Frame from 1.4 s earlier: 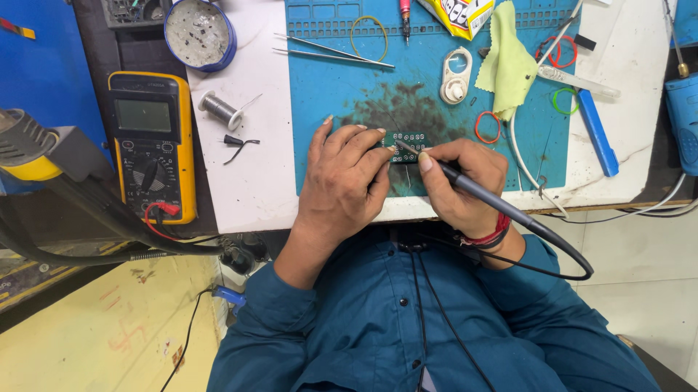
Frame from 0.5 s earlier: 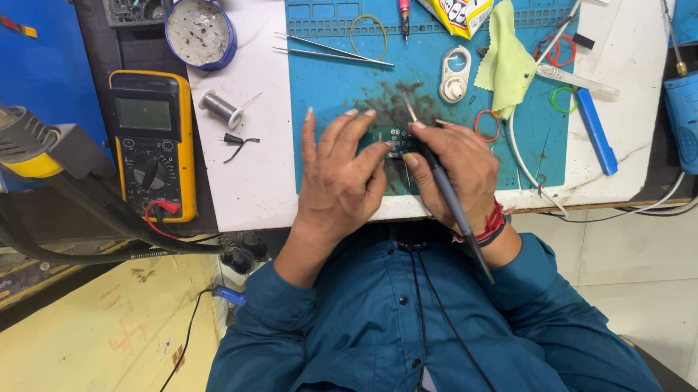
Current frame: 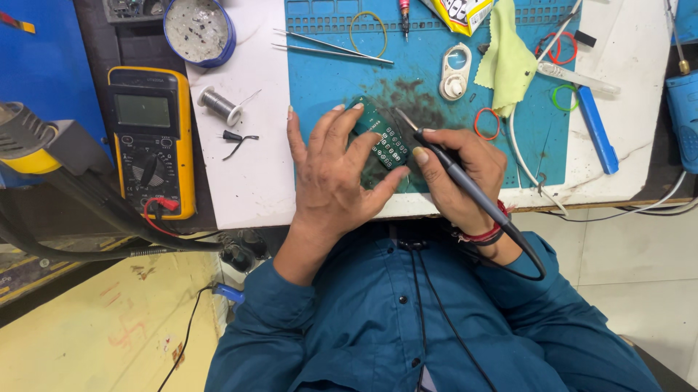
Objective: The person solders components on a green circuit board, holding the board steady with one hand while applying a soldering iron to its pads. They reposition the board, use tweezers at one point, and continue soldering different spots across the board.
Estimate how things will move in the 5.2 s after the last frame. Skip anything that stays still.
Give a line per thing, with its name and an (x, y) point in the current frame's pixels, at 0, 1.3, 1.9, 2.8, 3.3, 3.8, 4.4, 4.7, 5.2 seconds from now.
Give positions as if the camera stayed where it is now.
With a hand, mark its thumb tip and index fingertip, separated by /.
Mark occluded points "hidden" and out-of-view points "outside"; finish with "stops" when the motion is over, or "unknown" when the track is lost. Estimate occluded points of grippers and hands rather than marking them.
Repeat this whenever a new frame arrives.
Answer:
left hand: (400, 170)/(374, 137) (389, 174)/(377, 139) (389, 174)/(376, 140) (385, 179)/(376, 140) unknown
right hand: (420, 149)/(431, 134) (421, 156)/(425, 153) (419, 157)/(424, 154) (417, 158)/(422, 156) (416, 158)/(422, 154) (417, 159)/(423, 156) (420, 157)/(426, 156) (415, 160)/(422, 157) (415, 157)/(421, 153)

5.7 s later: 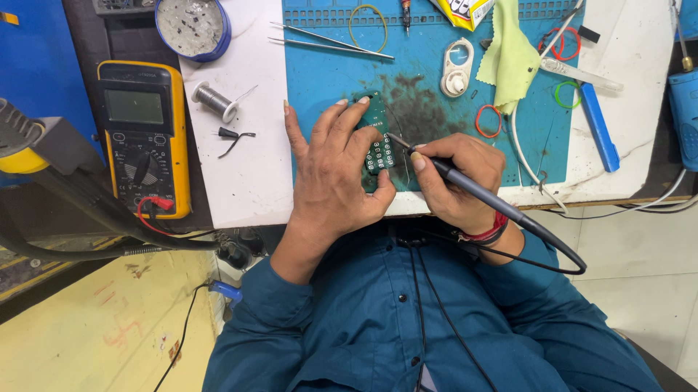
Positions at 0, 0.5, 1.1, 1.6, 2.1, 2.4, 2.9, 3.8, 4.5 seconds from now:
left hand: (386, 176)/(376, 139) (387, 175)/(376, 139) (388, 175)/(375, 133) (388, 173)/(372, 114) (387, 174)/(371, 115) (387, 173)/(371, 115) (389, 171)/(369, 114) (388, 160)/(372, 120) (385, 160)/(374, 127)
right hand: (415, 154)/(423, 150) (416, 154)/(424, 152) (414, 157)/(422, 155) (412, 160)/(419, 156) (410, 161)/(417, 156) (410, 161)/(417, 157) (412, 158)/(419, 155) (424, 150)/(439, 131) (417, 158)/(424, 153)

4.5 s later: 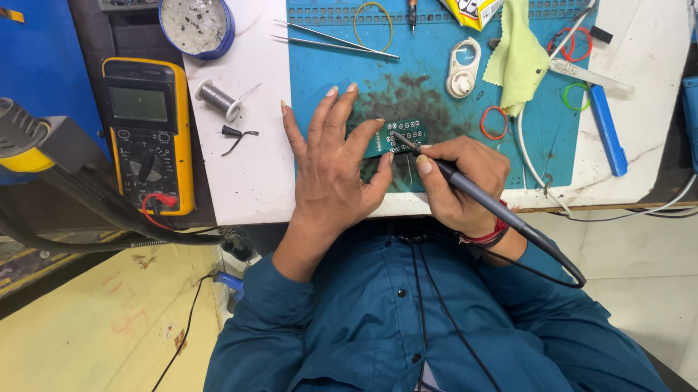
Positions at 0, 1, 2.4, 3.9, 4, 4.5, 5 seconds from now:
grey soldering iron: (467, 186) (465, 192) (463, 191) (464, 190) (465, 189) (476, 171) (475, 181)
metal tweezers: (336, 41) (336, 41) (336, 41) (336, 41) (336, 41) (350, 42) (282, 60)
left hand: (389, 158)/(379, 125) (389, 160)/(378, 127) (391, 159)/(378, 127) (390, 158)/(377, 127) (389, 158)/(377, 127) (325, 56)/(336, 15) (305, 72)/(300, 57)
right hand: (422, 157)/(429, 152) (422, 163)/(429, 159) (420, 163)/(427, 158) (422, 160)/(428, 155) (426, 156)/(432, 153) (437, 140)/(442, 130) (433, 145)/(438, 133)

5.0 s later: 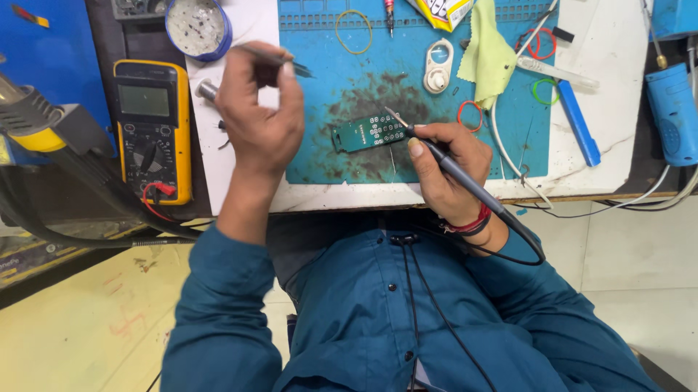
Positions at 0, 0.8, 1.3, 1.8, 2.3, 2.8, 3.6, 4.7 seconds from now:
grey soldering iron: (457, 174) (448, 172) (447, 172) (447, 172) (446, 172) (446, 172) (445, 183) (444, 186)
metal tweezers: (273, 59) (155, 44) (157, 48) (151, 48) (158, 47) (228, 117) (326, 144) (323, 144)
left hand: (296, 73)/(291, 59) (178, 34)/(167, 28) (180, 37)/(170, 32) (174, 34)/(164, 32) (180, 35)/(171, 33) (259, 104)/(251, 99) (348, 141)/(335, 136) (344, 141)/(329, 133)
right hand: (416, 141)/(421, 130) (412, 146)/(418, 133) (409, 148)/(417, 135) (410, 147)/(418, 135) (408, 147)/(417, 134) (412, 144)/(422, 126) (406, 154)/(412, 152) (405, 155)/(412, 153)

